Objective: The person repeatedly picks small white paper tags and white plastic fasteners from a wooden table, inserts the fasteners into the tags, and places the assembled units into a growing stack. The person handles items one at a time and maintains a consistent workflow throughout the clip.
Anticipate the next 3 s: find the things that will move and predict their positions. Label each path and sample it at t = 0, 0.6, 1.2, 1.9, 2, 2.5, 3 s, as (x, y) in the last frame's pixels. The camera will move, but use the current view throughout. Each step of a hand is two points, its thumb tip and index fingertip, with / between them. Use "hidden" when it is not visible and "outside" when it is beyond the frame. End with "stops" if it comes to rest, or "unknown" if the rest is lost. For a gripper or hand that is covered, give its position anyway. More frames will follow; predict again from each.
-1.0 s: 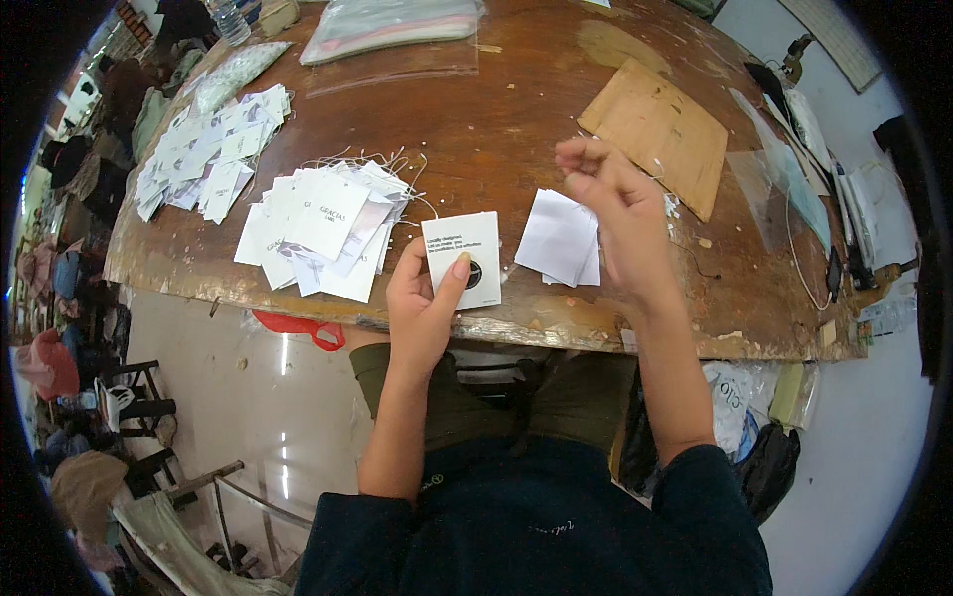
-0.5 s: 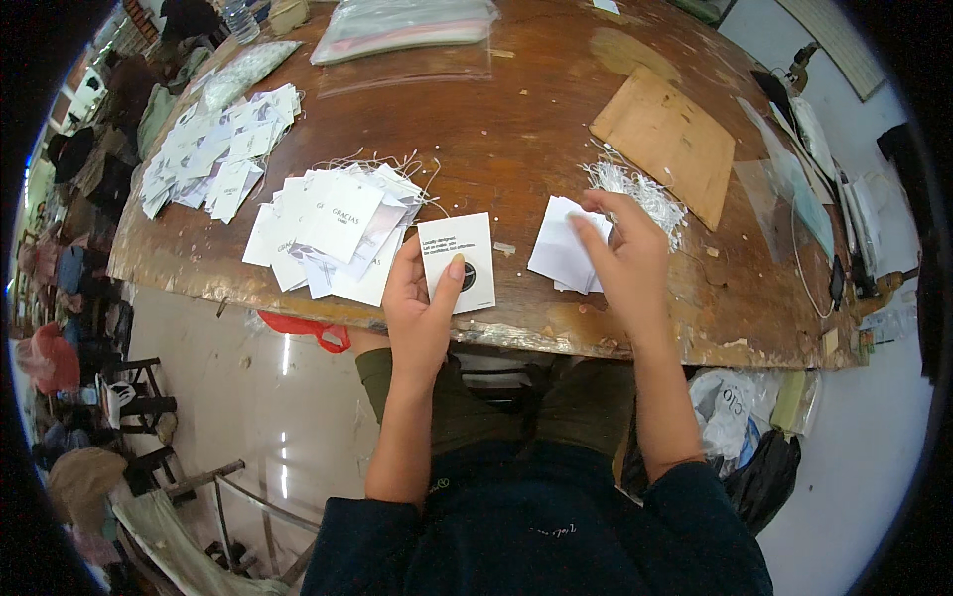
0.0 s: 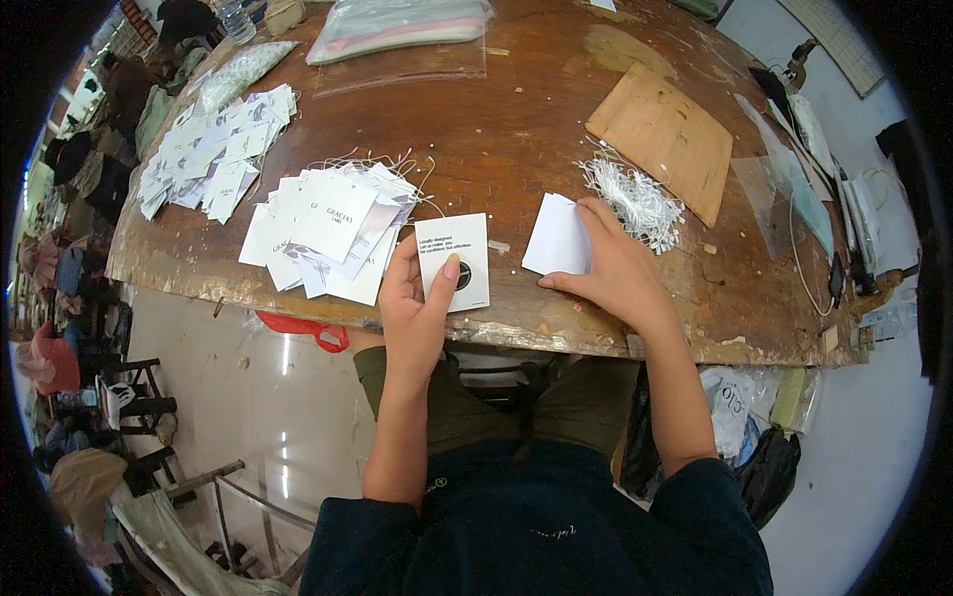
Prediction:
plain white paper tag: (560, 237) (528, 251) (456, 271) (456, 271) (456, 272) (456, 271) hidden
left hand: (451, 259)/(438, 230) (441, 249)/(440, 221) (467, 256)/(461, 239) (469, 258)/(453, 240) (470, 259)/(454, 240) (466, 259)/(447, 240) (472, 285)/(485, 259)
right hand: (552, 282)/(585, 212) (532, 305)/(553, 204) (529, 230)/(536, 218) (505, 239)/(503, 221) (506, 236)/(505, 220) (494, 239)/(498, 228) (487, 226)/(490, 213)

